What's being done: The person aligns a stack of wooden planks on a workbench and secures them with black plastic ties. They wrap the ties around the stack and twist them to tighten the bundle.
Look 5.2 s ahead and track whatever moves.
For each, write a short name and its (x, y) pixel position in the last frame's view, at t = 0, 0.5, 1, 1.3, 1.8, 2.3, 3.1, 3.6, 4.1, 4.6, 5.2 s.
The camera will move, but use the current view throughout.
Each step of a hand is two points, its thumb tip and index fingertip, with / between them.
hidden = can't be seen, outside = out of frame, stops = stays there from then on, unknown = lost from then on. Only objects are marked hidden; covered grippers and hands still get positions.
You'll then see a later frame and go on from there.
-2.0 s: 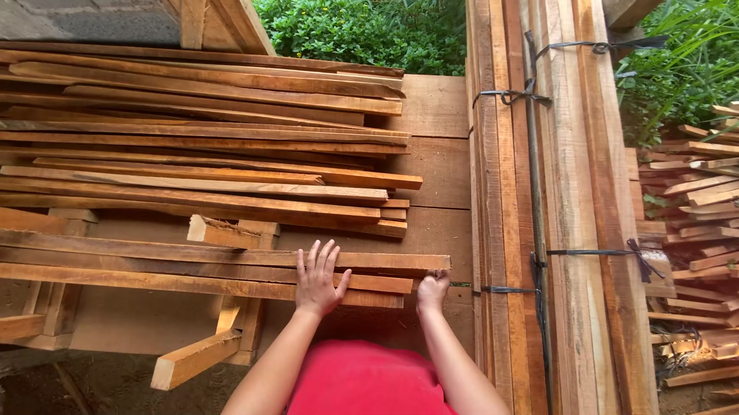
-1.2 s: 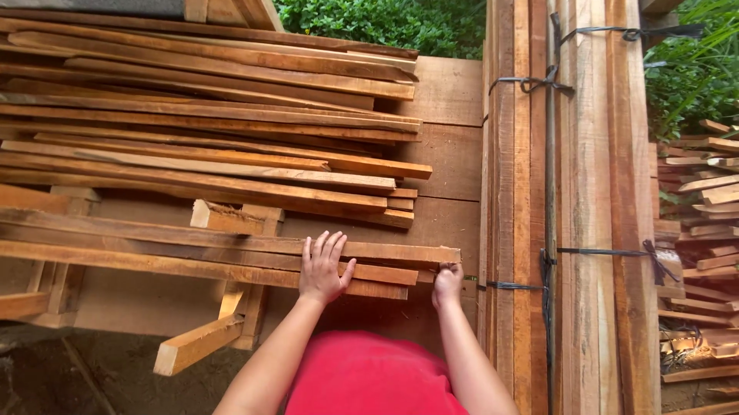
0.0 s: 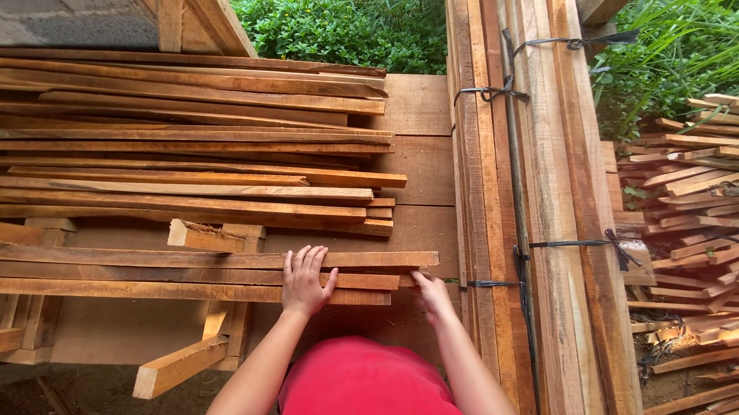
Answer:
left hand: (335, 272)/(326, 250) (335, 273)/(330, 252) (337, 273)/(332, 251) (338, 270)/(332, 252) (335, 263)/(326, 250) (328, 258)/(319, 250) stops
right hand: (413, 271)/(416, 274) (421, 271)/(422, 273) (474, 255)/(456, 248) (456, 240)/(439, 234) (440, 236)/(421, 237) (457, 248)/(440, 246) (410, 262)/(389, 266) (413, 261)/(389, 262) (428, 267)/(409, 263) (457, 266)/(433, 263) (467, 262)/(441, 261)

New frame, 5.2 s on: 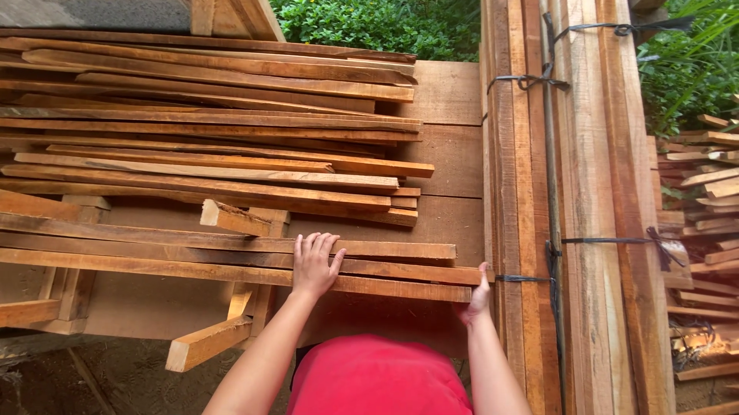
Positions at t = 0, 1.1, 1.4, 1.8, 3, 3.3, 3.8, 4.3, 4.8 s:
right hand: (489, 262)/(462, 259) (478, 270)/(478, 269) (446, 270)/(452, 267) (433, 273)/(440, 266) (456, 275)/(451, 270) (433, 292)/(416, 282) (432, 285)/(411, 277) (460, 267)/(455, 268) (445, 270)/(446, 271)

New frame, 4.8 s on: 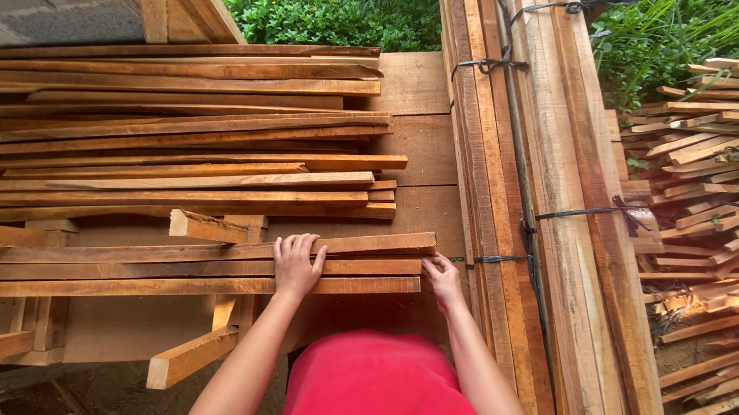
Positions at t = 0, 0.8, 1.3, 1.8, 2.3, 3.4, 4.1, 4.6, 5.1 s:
right hand: (425, 259)/(426, 261) (444, 256)/(434, 263) (394, 277)/(392, 276) (401, 279)/(398, 277) (447, 266)/(442, 273) (456, 260)/(448, 256) (445, 265)/(447, 264) (408, 278)/(407, 270) (443, 238)/(426, 244)

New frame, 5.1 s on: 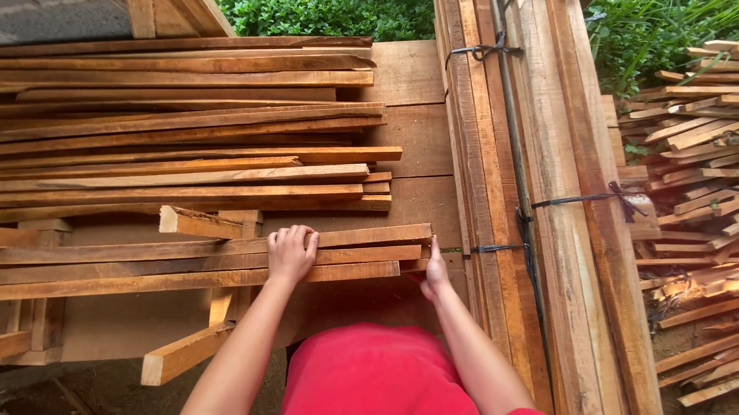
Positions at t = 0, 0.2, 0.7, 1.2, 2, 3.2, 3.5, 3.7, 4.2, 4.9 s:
right hand: (435, 233)/(418, 239) (451, 227)/(430, 222) (434, 223)/(412, 223) (434, 240)/(440, 227) (419, 264)/(419, 246) (387, 280)/(383, 262) (398, 279)/(394, 259) (417, 276)/(414, 260) (414, 278)/(415, 263) (420, 271)/(419, 265)

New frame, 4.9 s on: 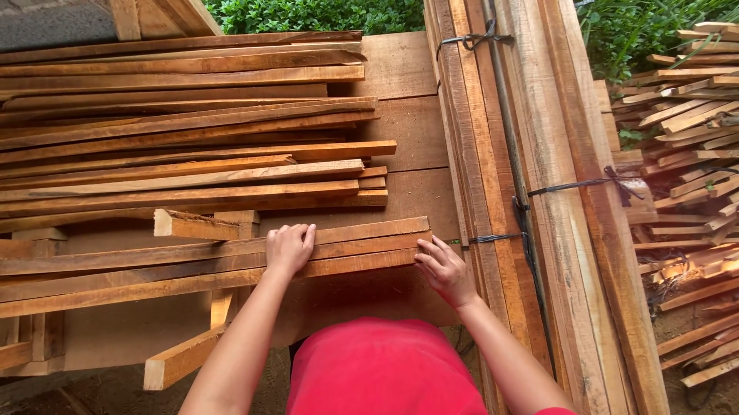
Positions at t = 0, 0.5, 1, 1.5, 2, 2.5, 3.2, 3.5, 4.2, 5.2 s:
left hand: (312, 227)/(309, 238) (311, 226)/(308, 236) (312, 225)/(310, 235) (311, 226)/(308, 234) (310, 227)/(307, 237) (307, 229)/(305, 239) (304, 229)/(304, 238) (301, 231)/(301, 237) stops
right hand: (417, 262)/(415, 256) (417, 255)/(430, 249) (427, 252)/(432, 246) (425, 247)/(433, 244) (422, 210)/(402, 211) (431, 213)/(412, 207) (423, 213)/(408, 207) (419, 214)/(403, 206) (420, 222)/(405, 218) (416, 222)/(398, 220)

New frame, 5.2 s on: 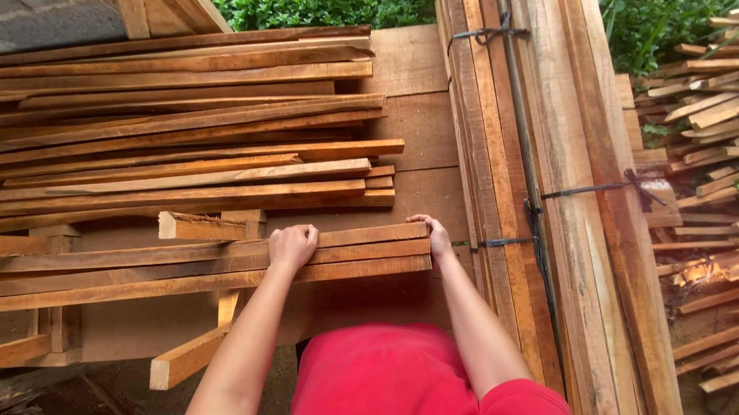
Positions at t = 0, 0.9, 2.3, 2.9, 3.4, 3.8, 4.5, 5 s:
stack of long wooden planks: (206, 265) (195, 252) (143, 244) (147, 237) (156, 240) (161, 239) (151, 237) (138, 240)
left hand: (309, 229)/(309, 240) (307, 230)/(308, 221) (184, 269)/(159, 223) (161, 257)/(159, 217) (157, 263)/(151, 220) (152, 258)/(150, 218) (114, 220)/(159, 248) (126, 233)/(161, 241)
right hand: (429, 219)/(411, 216) (313, 241)/(318, 218) (139, 239)/(166, 219) (108, 219)/(162, 226) (176, 272)/(175, 216) (182, 267)/(177, 215) (148, 242)/(195, 225) (134, 240)/(174, 226)

